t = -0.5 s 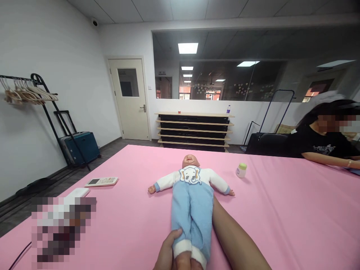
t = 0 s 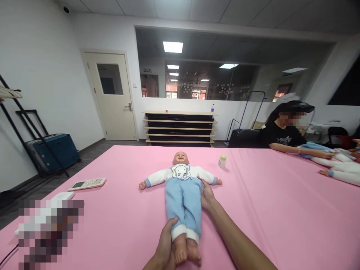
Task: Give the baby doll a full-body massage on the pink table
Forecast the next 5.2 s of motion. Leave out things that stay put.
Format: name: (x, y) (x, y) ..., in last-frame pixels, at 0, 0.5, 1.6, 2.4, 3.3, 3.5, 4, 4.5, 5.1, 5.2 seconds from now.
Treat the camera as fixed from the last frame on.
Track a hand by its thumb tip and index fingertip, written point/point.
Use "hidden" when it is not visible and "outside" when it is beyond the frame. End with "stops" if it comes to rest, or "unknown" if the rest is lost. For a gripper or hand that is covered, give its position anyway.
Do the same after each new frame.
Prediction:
right hand: (197, 175)/(189, 180) (189, 235)/(197, 209) (206, 217)/(212, 199) (209, 177)/(204, 172) (210, 178)/(207, 173) (210, 178)/(207, 173) (209, 178)/(207, 173) (210, 181)/(209, 171) (207, 181)/(204, 170) (206, 181)/(205, 170)

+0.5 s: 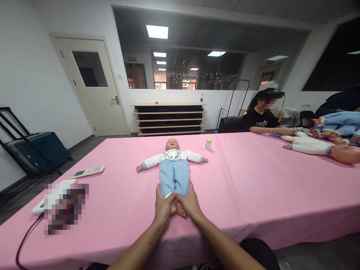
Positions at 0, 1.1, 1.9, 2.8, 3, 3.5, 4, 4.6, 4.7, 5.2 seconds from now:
right hand: (179, 194)/(185, 178) (192, 182)/(197, 171) (196, 158)/(193, 154) (197, 159)/(195, 155) (197, 159)/(195, 155) (197, 159)/(195, 155) (197, 161)/(196, 154) (195, 161)/(193, 153) stops

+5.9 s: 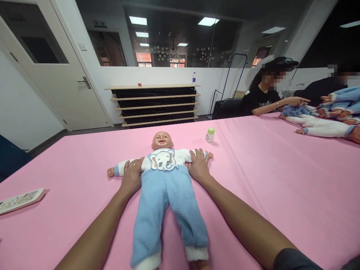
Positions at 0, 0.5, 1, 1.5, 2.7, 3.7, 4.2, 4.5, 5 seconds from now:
left hand: (144, 170)/(146, 158) (144, 171)/(145, 159) (143, 167)/(147, 158) (154, 151)/(154, 160) (150, 154)/(155, 160) stops
right hand: (192, 163)/(192, 152) (193, 163)/(191, 152) (193, 163)/(191, 152) (193, 163)/(191, 153) (192, 163)/(191, 154) (192, 163)/(190, 153) (193, 163)/(190, 151) (183, 141)/(185, 131) (165, 134)/(166, 131)

